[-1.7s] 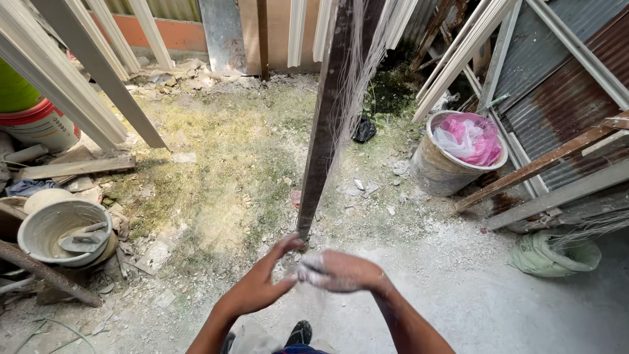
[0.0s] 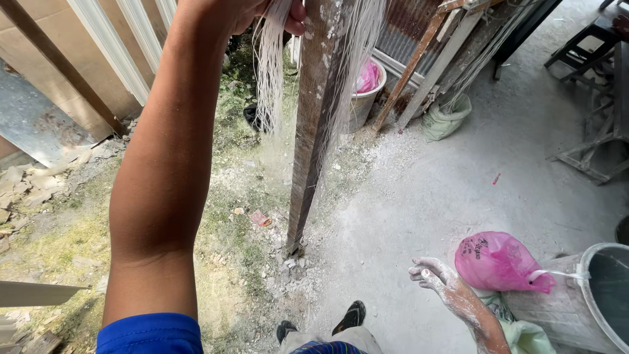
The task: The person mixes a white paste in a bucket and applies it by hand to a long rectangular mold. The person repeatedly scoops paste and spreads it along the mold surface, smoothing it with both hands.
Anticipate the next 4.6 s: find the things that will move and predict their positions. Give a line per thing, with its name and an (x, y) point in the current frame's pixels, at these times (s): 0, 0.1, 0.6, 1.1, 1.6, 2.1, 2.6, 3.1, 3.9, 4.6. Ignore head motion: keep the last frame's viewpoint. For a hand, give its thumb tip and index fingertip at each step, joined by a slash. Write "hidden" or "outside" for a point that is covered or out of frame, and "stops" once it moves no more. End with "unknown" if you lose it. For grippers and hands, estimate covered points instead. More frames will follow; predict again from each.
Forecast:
right hand: (423, 268)/(414, 259) (425, 263)/(416, 255) (448, 224)/(438, 220) (491, 268)/(485, 267) outside outside outside outside outside outside

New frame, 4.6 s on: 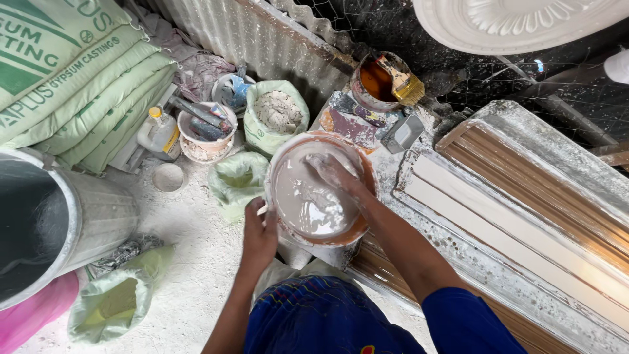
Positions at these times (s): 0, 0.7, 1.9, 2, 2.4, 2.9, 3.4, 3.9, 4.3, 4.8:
left hand: (273, 209)/(264, 200) (270, 191)/(252, 180) (274, 193)/(259, 180) (273, 194)/(258, 181) (270, 194)/(255, 182) (269, 195)/(253, 183) (267, 194)/(250, 183) stops
right hand: (307, 170)/(309, 168) (310, 179)/(317, 174) (314, 208)/(318, 207) (313, 208)/(320, 209) (296, 187)/(303, 197) (297, 199)/(298, 195) (313, 204)/(316, 202) (300, 194)/(303, 191) (297, 208)/(300, 204) (321, 200)/(324, 199)

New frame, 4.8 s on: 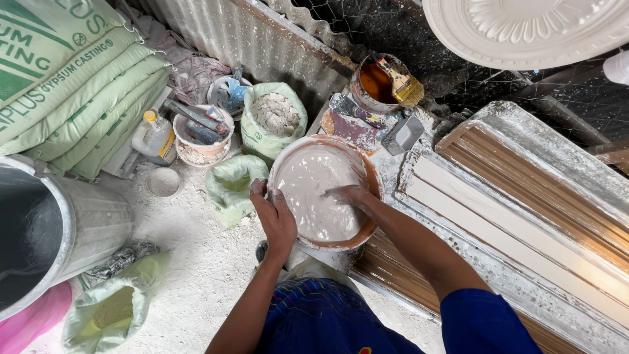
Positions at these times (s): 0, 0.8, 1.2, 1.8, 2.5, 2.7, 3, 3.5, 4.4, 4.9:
right hand: (325, 202)/(328, 201) (304, 208)/(309, 205) (313, 210)/(317, 208) (299, 211)/(305, 212) (327, 219)/(328, 218) (316, 223)/(319, 223) (307, 201)/(310, 203) (302, 209)/(306, 213) (315, 208)/(318, 210) (309, 221)/(309, 219)

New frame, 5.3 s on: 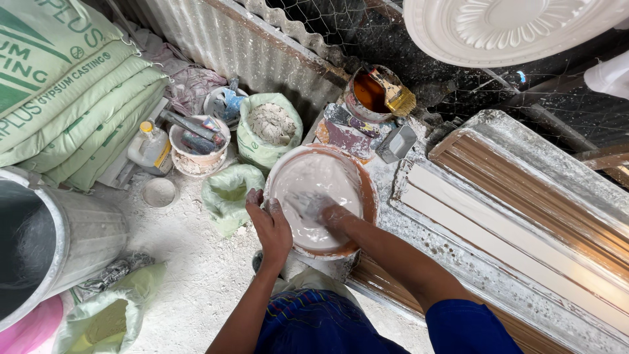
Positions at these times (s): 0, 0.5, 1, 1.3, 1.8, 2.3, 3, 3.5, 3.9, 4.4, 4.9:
orange bucket of white paste: (321, 202) (321, 204) (318, 206) (309, 205) (285, 192) (274, 190) (272, 186) stops
left hand: (273, 202)/(255, 191) (275, 203)/(256, 193) (268, 206)/(248, 196) (256, 202)/(237, 195) (222, 192)/(198, 185) (209, 187)/(184, 178) (205, 183)/(183, 176) stops
right hand: (301, 214)/(289, 198) (308, 232)/(307, 223) (289, 217)/(293, 217) (287, 232)/(290, 221) (282, 210)/(274, 187) (271, 210)/(275, 205) (261, 206)/(265, 206) (280, 197)/(286, 196) (274, 200)/(279, 201) (274, 203)/(279, 204) (275, 186)/(281, 187)

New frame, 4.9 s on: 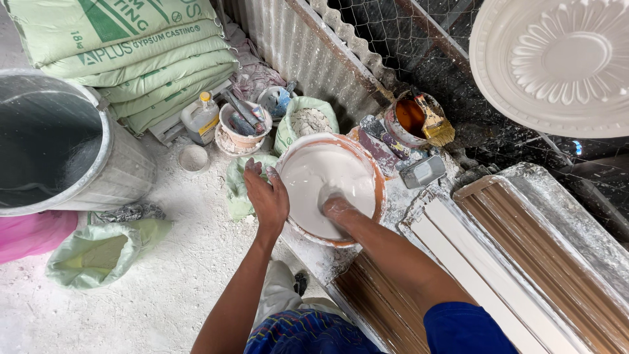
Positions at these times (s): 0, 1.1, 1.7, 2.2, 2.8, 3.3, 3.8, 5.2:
orange bucket of white paste: (329, 191) (328, 190) (328, 191) (329, 194) (329, 209) (325, 211) stops
left hand: (272, 170)/(254, 159) (273, 168)/(254, 156) (272, 171)/(254, 158) (273, 173)/(255, 161) (281, 193)/(266, 174) (282, 194)/(267, 179) (283, 196)/(268, 181) (283, 198)/(269, 185)
right hand: (316, 198)/(319, 201) (303, 200)/(305, 203) (313, 208)/(315, 213) (314, 209)/(315, 208) (312, 214)/(315, 208) (310, 240)/(314, 236) (308, 235)/(312, 232) (313, 229)/(313, 222)

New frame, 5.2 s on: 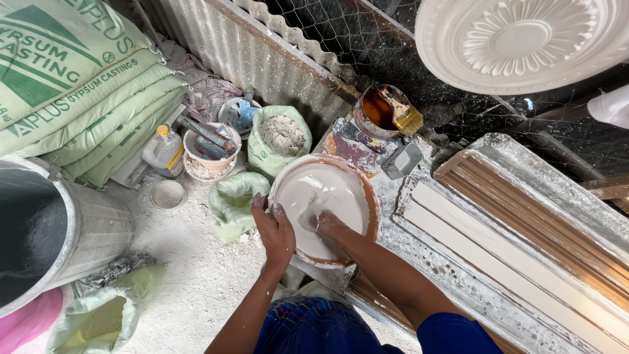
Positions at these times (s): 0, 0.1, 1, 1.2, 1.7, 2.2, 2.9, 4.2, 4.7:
left hand: (277, 206)/(259, 195) (277, 206)/(259, 194) (275, 205)/(256, 195) (276, 206)/(257, 195) (280, 209)/(260, 197) (281, 210)/(261, 198) (280, 211)/(260, 198) (284, 206)/(265, 193) (291, 201)/(274, 186)
right hand: (311, 220)/(310, 214) (312, 230)/(310, 223) (323, 236)/(322, 235) (315, 230)/(314, 228) (315, 236)/(314, 234) (316, 217)/(314, 214) (315, 228)/(314, 225) (336, 190)/(336, 190) (337, 196)/(339, 200)

